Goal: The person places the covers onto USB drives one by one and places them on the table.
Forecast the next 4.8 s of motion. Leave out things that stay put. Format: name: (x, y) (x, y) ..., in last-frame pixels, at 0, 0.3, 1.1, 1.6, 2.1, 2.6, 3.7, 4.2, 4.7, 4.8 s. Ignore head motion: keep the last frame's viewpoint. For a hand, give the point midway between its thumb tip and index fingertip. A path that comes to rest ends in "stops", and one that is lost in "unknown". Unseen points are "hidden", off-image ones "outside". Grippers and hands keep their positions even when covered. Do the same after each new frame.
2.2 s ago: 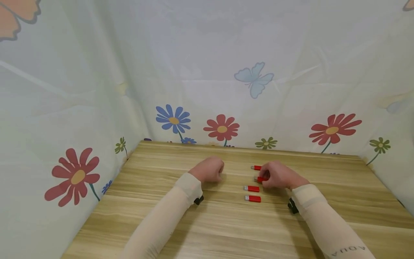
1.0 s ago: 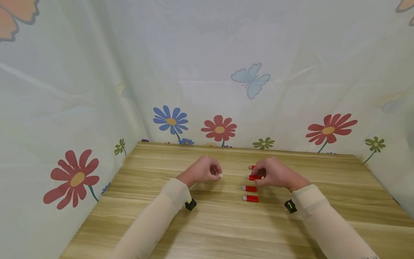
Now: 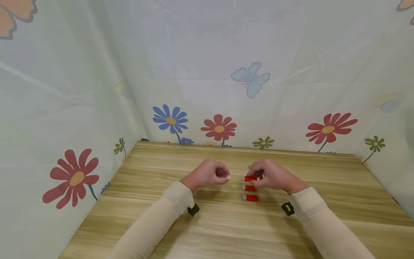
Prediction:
clear USB cap: (228, 177) (230, 177) (235, 179) (237, 179) (238, 180) (238, 180) (239, 174) (242, 176) stops
left hand: (231, 178) (234, 178) (238, 180) (239, 180) (240, 180) (240, 180) (241, 175) (242, 177) stops

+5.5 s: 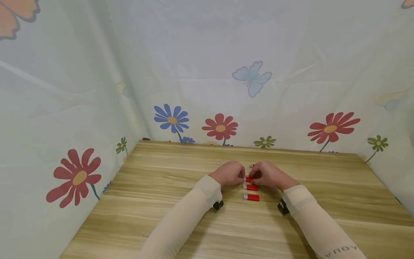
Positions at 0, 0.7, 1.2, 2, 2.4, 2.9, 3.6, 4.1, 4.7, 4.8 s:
left hand: (245, 177) (244, 177) (228, 163) (220, 162) (219, 162) (219, 165) (215, 164) (220, 164) (229, 167) (229, 168)
right hand: (252, 179) (253, 178) (258, 169) (259, 166) (258, 166) (259, 167) (262, 169) (259, 169) (255, 171) (254, 171)

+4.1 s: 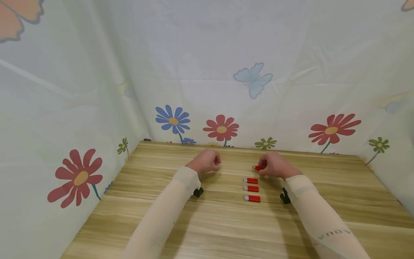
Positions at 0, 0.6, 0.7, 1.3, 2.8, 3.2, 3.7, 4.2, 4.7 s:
red USB drive: (258, 168) (255, 170) (254, 170) (251, 177) (245, 180) (245, 180) (244, 180) (246, 170) (249, 168)
clear USB cap: hidden (227, 168) (227, 169) (227, 176) (238, 180) (238, 180) (237, 180) (240, 170) (243, 168)
left hand: (221, 165) (230, 168) (230, 169) (231, 177) (241, 181) (241, 181) (241, 180) (243, 172) (246, 168)
right hand: (260, 170) (256, 172) (255, 172) (252, 178) (247, 182) (246, 182) (245, 181) (248, 173) (251, 169)

